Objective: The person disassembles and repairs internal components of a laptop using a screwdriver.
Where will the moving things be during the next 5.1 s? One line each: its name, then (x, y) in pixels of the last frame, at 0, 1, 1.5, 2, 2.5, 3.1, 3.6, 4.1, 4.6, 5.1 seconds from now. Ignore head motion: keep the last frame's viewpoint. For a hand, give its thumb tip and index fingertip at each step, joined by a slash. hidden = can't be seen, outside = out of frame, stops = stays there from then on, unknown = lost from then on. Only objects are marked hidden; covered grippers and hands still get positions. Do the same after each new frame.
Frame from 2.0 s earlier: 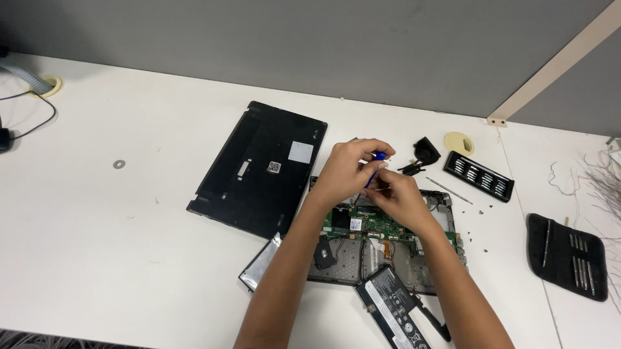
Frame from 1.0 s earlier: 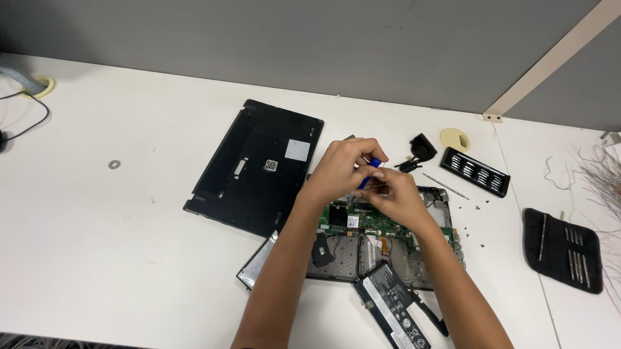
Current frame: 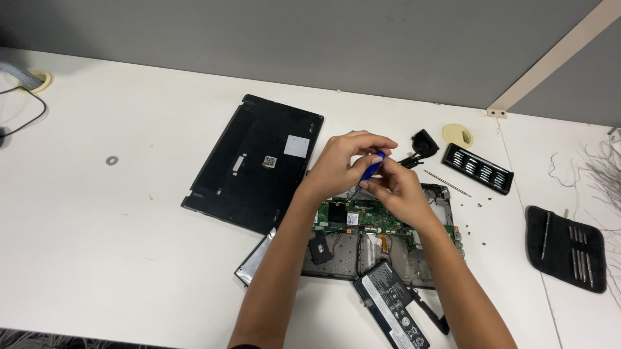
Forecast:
left hand: (378, 159)/(396, 144) (381, 168)/(380, 153) (379, 162)/(375, 152) (376, 167)/(384, 150) (373, 170)/(385, 147) (382, 175)/(387, 148) (383, 178)/(388, 153) (387, 179)/(386, 152) (364, 166)/(390, 142) (374, 168)/(380, 148)
right hand: (367, 186)/(365, 169) (361, 190)/(368, 163) (362, 188)/(364, 182) (355, 193)/(361, 182) (358, 195)/(358, 187) (359, 198)/(359, 191) (360, 198)/(359, 193) (351, 199)/(361, 193) (363, 186)/(360, 174) (361, 191)/(361, 181)

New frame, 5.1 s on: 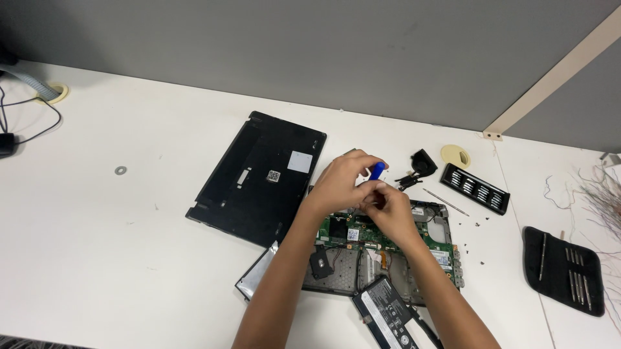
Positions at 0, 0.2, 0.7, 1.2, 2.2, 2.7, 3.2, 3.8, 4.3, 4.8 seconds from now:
blue-handled screwdriver: (370, 183) (369, 188) (369, 183) (365, 182) (359, 176) (351, 168) (352, 169) (352, 164) stops
left hand: (377, 184)/(383, 164) (375, 184)/(381, 167) (381, 187)/(382, 173) (372, 174)/(388, 158) (361, 166)/(376, 144) (354, 160)/(366, 136) (355, 163)/(370, 141) stops
right hand: (364, 206)/(364, 195) (364, 205)/(366, 181) (361, 204)/(366, 177) (360, 204)/(362, 183) (354, 212)/(356, 207) (391, 189)/(390, 185) (388, 190)/(386, 184) (364, 203)/(368, 200) stops

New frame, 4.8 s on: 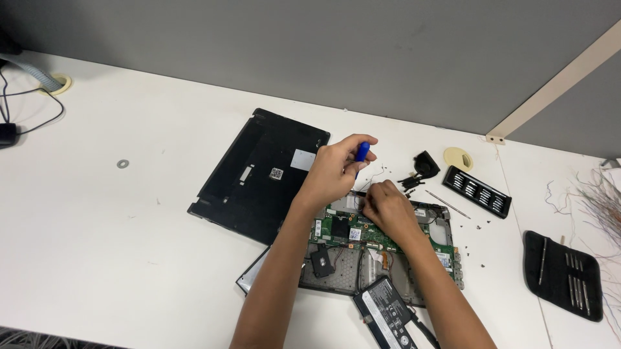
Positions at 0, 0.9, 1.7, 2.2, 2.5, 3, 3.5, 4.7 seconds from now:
blue-handled screwdriver: (359, 162) (358, 162) (356, 165) (359, 169) (369, 181) (372, 188) (368, 191) (373, 193)
left hand: (361, 164)/(376, 142) (361, 164)/(374, 143) (361, 163)/(373, 143) (368, 167)/(375, 148) (382, 185)/(380, 162) (380, 181)/(392, 164) (379, 180)/(392, 168) (386, 181)/(394, 171)
right hand: (366, 204)/(374, 199) (370, 200)/(372, 195) (376, 181)/(372, 175) (386, 180)/(384, 173) (375, 203)/(371, 187) (362, 203)/(366, 201) (364, 204)/(365, 198) (367, 209)/(373, 201)

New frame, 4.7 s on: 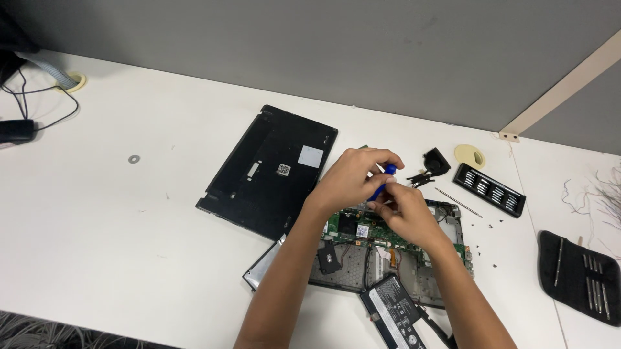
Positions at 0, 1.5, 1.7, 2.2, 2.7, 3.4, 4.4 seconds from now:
blue-handled screwdriver: (378, 189) (358, 188) (356, 190) (344, 209) (354, 201) (385, 183) (446, 164)
left hand: (391, 177)/(399, 166) (338, 209)/(340, 206) (337, 210)/(338, 208) (332, 210)/(337, 205) (335, 208)/(337, 205) (345, 207)/(348, 203) (372, 236)/(373, 206)
right hand: (373, 205)/(378, 198) (347, 201)/(348, 197) (346, 204)/(346, 199) (335, 227)/(337, 213) (348, 214)/(341, 211) (377, 198)/(386, 198) (436, 176)/(440, 175)

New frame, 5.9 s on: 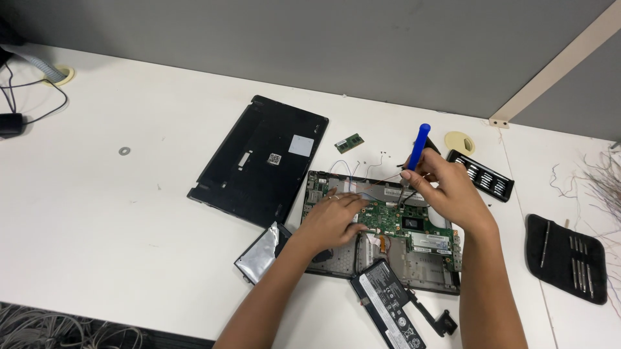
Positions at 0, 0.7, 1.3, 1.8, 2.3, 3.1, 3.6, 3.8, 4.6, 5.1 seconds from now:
blue-handled screwdriver: (413, 159) (405, 175) (397, 173) (377, 182) (375, 185) (365, 190) (370, 188) (371, 188) (366, 176) (367, 175)
left hand: (365, 228)/(365, 202) (330, 203)/(341, 194) (326, 183)/(331, 178) (329, 183)/(334, 178) (330, 184)/(335, 179) (327, 182)/(332, 177) (316, 178)/(320, 173) (315, 178)/(319, 173) (309, 178)/(314, 174) (303, 179)/(311, 173)
right hand: (404, 173)/(411, 172) (396, 185)/(396, 178) (392, 179)/(404, 152) (373, 188)/(384, 153) (372, 192)/(380, 162) (364, 196)/(367, 169) (369, 195)/(372, 164) (369, 194)/(374, 165) (367, 178)/(378, 153) (370, 175)/(378, 152)

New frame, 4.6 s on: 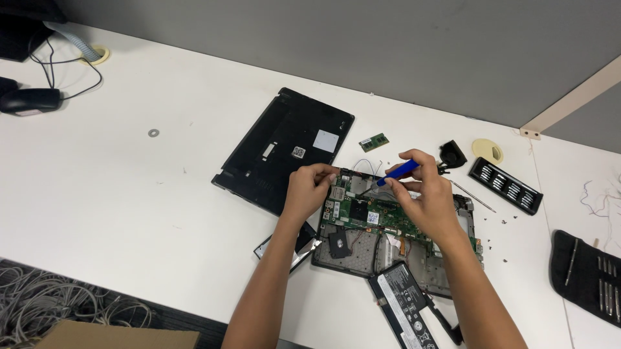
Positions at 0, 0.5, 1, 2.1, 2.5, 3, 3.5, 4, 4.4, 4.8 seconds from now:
blue-handled screwdriver: (391, 176) (392, 176) (386, 173) (389, 181) (379, 185) (386, 184) (387, 182) (383, 184) stops
left hand: (332, 175)/(337, 171) (326, 175)/(334, 171) (329, 177)/(337, 171) (332, 179)/(338, 170) (334, 178)/(340, 173) (333, 180)/(340, 174) (332, 180)/(340, 175) (375, 195)/(381, 180) (377, 195)/(377, 182) (375, 195)/(374, 179)
right hand: (392, 179)/(405, 155) (396, 176)/(405, 154) (395, 173)/(402, 158) (394, 180)/(394, 159) (392, 188)/(378, 165) (391, 178)/(390, 158) (393, 175)/(394, 150) (398, 179)/(390, 163) (389, 174)/(388, 159) (370, 189)/(374, 173)

